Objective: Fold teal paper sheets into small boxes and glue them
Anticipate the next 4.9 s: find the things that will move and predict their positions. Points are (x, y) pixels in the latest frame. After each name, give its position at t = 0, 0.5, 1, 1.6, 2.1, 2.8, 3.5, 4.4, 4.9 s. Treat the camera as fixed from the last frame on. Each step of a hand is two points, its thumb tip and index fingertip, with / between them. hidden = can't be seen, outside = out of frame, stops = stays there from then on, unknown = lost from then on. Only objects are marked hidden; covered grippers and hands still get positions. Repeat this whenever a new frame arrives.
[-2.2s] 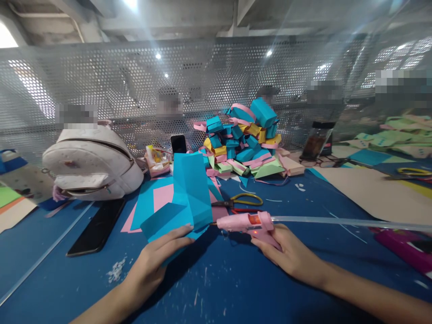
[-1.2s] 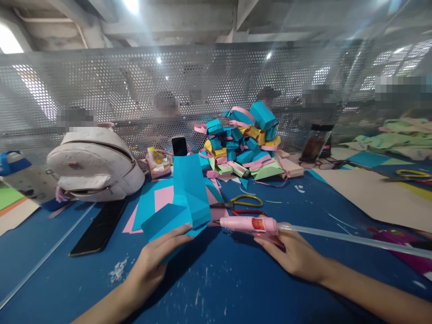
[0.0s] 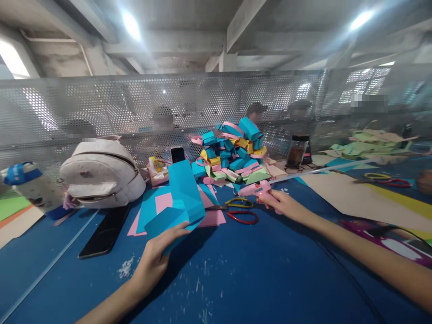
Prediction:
folded teal paper box: (178, 205) (178, 206) (179, 206) (178, 206) (179, 207) (200, 228) (198, 235) (211, 204) (216, 222)
pink hot glue gun: (258, 190) (269, 191) (272, 193) (270, 196) stops
left hand: (168, 245)/(189, 233) (169, 244)/(189, 232) (170, 245)/(190, 232) (168, 245)/(190, 232) (167, 247)/(190, 233) (171, 230)/(190, 237) (184, 212)/(186, 212) (204, 215)/(195, 195) (199, 214)/(195, 204)
right hand: (259, 196)/(264, 204) (266, 192)/(271, 204) (270, 187)/(268, 198) (267, 195)/(265, 207) (269, 192)/(279, 202) (208, 237)/(206, 234) (204, 238)/(200, 236) (207, 202)/(206, 199) (206, 210)/(203, 212)

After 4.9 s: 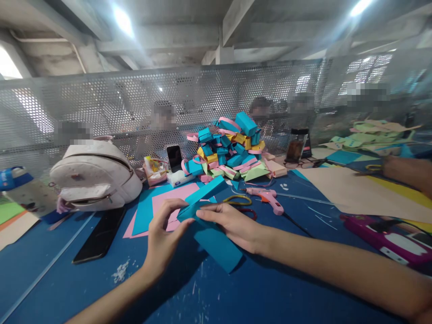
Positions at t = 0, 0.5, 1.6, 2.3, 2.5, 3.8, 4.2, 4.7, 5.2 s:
left hand: (192, 216)/(188, 206) (188, 213)/(187, 209) (190, 215)/(189, 204) (192, 219)/(195, 207) (193, 219)/(196, 208) (188, 213)/(186, 214) (188, 213)/(185, 216) (189, 215)/(187, 218) (192, 217)/(193, 212)
right hand: (197, 213)/(195, 215) (198, 207)/(198, 206) (198, 210)/(196, 209) (194, 216)/(194, 214) (195, 216)/(194, 215) (198, 208)/(198, 208) stops

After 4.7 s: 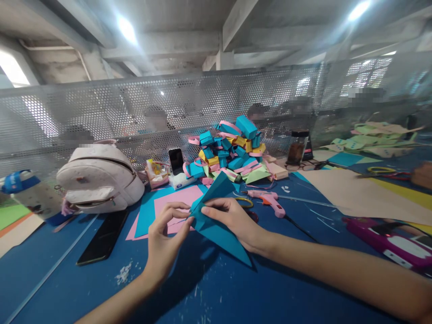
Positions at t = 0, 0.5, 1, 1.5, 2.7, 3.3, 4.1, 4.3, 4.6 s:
folded teal paper box: (215, 221) (214, 224) (213, 226) (210, 226) (207, 267) stops
left hand: (192, 217)/(189, 219) (194, 219)/(195, 213) (198, 223)/(197, 205) (186, 208)/(194, 196) (192, 246)/(188, 256) (191, 246)/(188, 257) (190, 246)/(194, 253) stops
right hand: (200, 209)/(201, 209) (199, 209)/(199, 211) (198, 215)/(198, 212) (197, 219)/(196, 216) (197, 270)/(189, 264) (197, 272)/(190, 268) (196, 267)/(190, 262) stops

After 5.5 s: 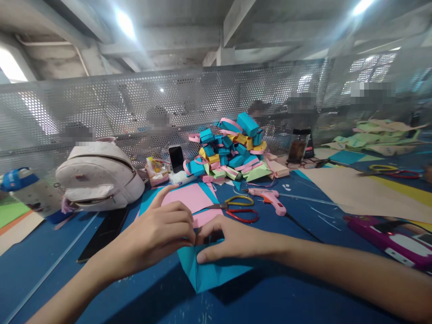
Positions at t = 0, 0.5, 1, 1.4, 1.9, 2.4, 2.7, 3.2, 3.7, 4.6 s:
folded teal paper box: (209, 262) (213, 225) (217, 215) stops
left hand: (190, 238)/(194, 246) (190, 218)/(191, 201) (198, 229)/(198, 220) (199, 230)/(197, 224) (197, 228)/(194, 226) (197, 227)/(193, 227) (196, 226)/(190, 229) (199, 229)/(199, 219) (199, 230)/(200, 223) (200, 230)/(210, 213)
right hand: (195, 267)/(200, 262) (197, 233)/(200, 229) (202, 223)/(210, 222) (202, 225)/(214, 216) (202, 223)/(212, 214) (202, 223)/(211, 217) (202, 223)/(213, 212) (202, 223)/(210, 214) (201, 225)/(203, 213) (203, 221)/(201, 218)

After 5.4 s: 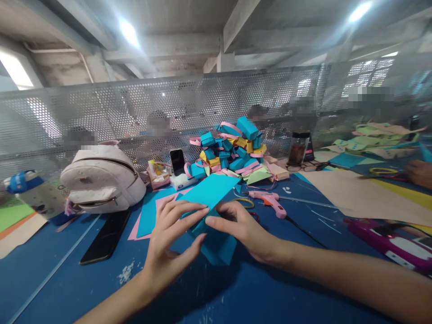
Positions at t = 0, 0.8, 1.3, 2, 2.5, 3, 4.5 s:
left hand: (202, 231)/(211, 211) (202, 230)/(213, 210) (201, 229)/(212, 209) (199, 227)/(209, 210) (196, 225)/(206, 211) (191, 222)/(201, 214) (196, 226)/(209, 211)
right hand: (205, 218)/(207, 226) (205, 217)/(207, 225) (206, 215)/(206, 225) (206, 213)/(207, 222) (206, 211)/(210, 221) (207, 207)/(215, 218) (204, 214)/(216, 230)

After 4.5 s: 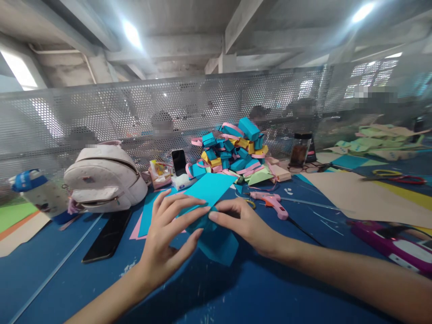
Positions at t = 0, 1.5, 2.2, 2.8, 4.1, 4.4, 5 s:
folded teal paper box: (213, 214) (213, 214) (213, 212) (212, 212) (205, 224) (205, 224) (201, 228)
left hand: (198, 225)/(211, 211) (193, 220)/(206, 209) (194, 221)/(205, 216) (192, 218)/(203, 216) (195, 219)/(202, 222) (196, 219)/(202, 223) (199, 222)/(205, 223)
right hand: (207, 213)/(218, 229) (206, 214)/(205, 210) (208, 215)/(207, 214) (208, 213)/(208, 214) (212, 218)/(209, 216) (211, 218)/(211, 216) (210, 223)/(211, 220)

